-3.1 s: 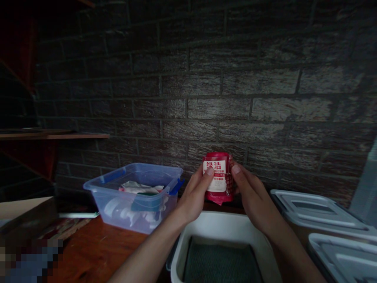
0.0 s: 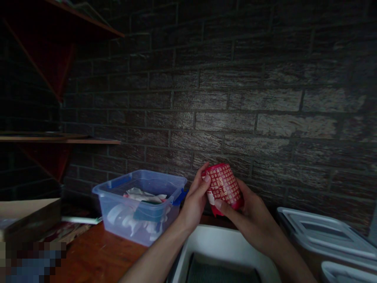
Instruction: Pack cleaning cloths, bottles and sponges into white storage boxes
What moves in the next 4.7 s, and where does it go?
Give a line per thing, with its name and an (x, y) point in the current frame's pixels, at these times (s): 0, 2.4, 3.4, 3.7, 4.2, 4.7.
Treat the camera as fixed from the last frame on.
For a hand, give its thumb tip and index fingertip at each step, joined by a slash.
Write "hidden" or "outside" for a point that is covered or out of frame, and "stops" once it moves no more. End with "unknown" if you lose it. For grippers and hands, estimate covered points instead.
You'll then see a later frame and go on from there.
red patterned package with white label: (223, 188) (224, 182) (229, 184) (229, 184) (226, 182) (226, 181)
left hand: (209, 174)/(210, 164) (211, 173)/(205, 170) (215, 178)/(209, 174) (215, 178)/(210, 177) (215, 176)/(209, 174) (216, 175)/(214, 168)
right hand: (219, 200)/(221, 181) (229, 192)/(230, 168) (241, 181)/(232, 172) (241, 181)/(233, 173) (230, 191)/(232, 170) (226, 193)/(233, 171)

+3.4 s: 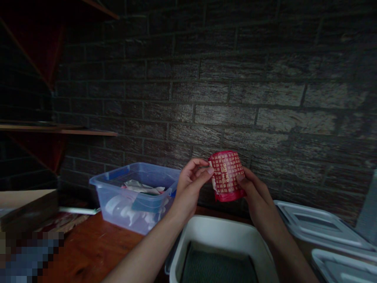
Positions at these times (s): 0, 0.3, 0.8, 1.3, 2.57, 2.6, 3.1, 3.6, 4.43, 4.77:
red patterned package with white label: (227, 176) (228, 176) (224, 174) (225, 173) (219, 178) (220, 178) (230, 173) (227, 175) (222, 173) (223, 172)
left hand: (214, 170)/(208, 166) (214, 170)/(209, 169) (213, 168)/(208, 166) (215, 167)/(213, 161) (212, 168)/(218, 161) (212, 169)/(218, 161) (232, 185)/(223, 157) (235, 185)/(228, 162) (220, 173)/(218, 159) (212, 168)/(219, 160)
right hand: (239, 173)/(231, 164) (240, 173)/(232, 165) (228, 183)/(231, 162) (224, 184)/(231, 163) (219, 188)/(219, 168) (220, 188)/(220, 168) (237, 176)/(229, 166) (239, 180)/(232, 162) (227, 183)/(229, 161) (227, 183)/(228, 161)

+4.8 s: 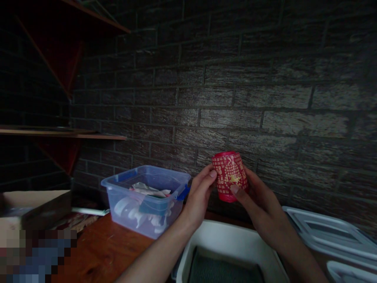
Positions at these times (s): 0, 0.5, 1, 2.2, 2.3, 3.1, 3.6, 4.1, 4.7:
red patterned package with white label: (230, 176) (224, 177) (227, 176) (219, 175) (219, 175) (220, 179) stops
left hand: (218, 171)/(225, 163) (224, 176)/(225, 167) (219, 172)/(222, 163) (232, 181)/(221, 162) (233, 181)/(221, 163) (219, 178)/(217, 165) (220, 179)/(218, 165) (218, 178)/(217, 165) (213, 174)/(217, 163)
right hand: (234, 187)/(234, 165) (227, 194)/(230, 167) (232, 190)/(233, 165) (233, 190)/(234, 168) (233, 190)/(234, 171) (227, 197)/(234, 162) stops

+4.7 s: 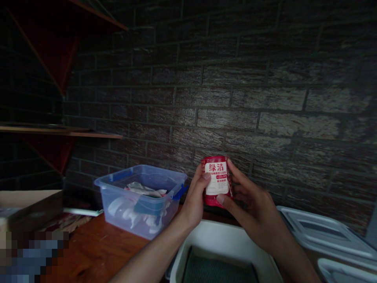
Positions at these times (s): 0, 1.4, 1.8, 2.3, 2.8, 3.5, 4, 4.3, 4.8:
left hand: (209, 173)/(213, 163) (208, 174)/(215, 163) (208, 174)/(215, 163) (208, 173)/(215, 163) (212, 179)/(215, 163) (215, 179)/(215, 164) stops

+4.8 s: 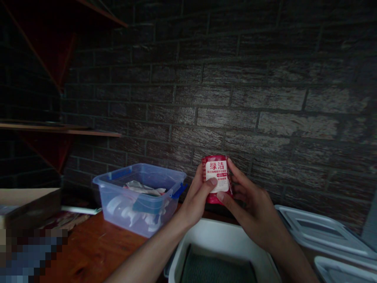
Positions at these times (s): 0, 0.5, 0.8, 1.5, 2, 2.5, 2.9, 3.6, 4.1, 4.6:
left hand: (215, 178)/(214, 163) (215, 178)/(214, 162) (215, 178)/(214, 163) (215, 179)/(215, 163) (214, 177)/(215, 164) (209, 177)/(214, 161) (210, 176)/(213, 161) (220, 178)/(217, 163) (226, 181)/(218, 164) (219, 172)/(218, 165)

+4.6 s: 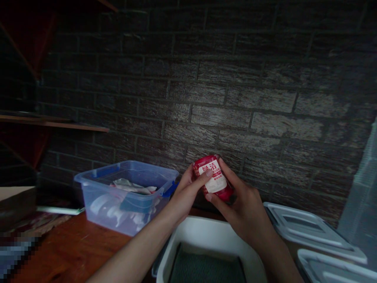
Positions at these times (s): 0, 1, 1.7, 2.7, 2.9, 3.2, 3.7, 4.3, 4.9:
left hand: (212, 170)/(211, 163) (202, 163)/(210, 163) (200, 162)/(208, 161) (210, 174)/(205, 153) (209, 178)/(207, 157) (207, 182)/(204, 163) (214, 189)/(213, 167) (208, 185)/(205, 163) (210, 186)/(209, 158)
right hand: (213, 195)/(220, 159) (212, 197)/(217, 162) (209, 202)/(215, 162) (216, 196)/(213, 167) (216, 195)/(220, 162) (217, 194)/(222, 164) (220, 193)/(222, 164) (218, 196)/(228, 162) (220, 195)/(226, 164)

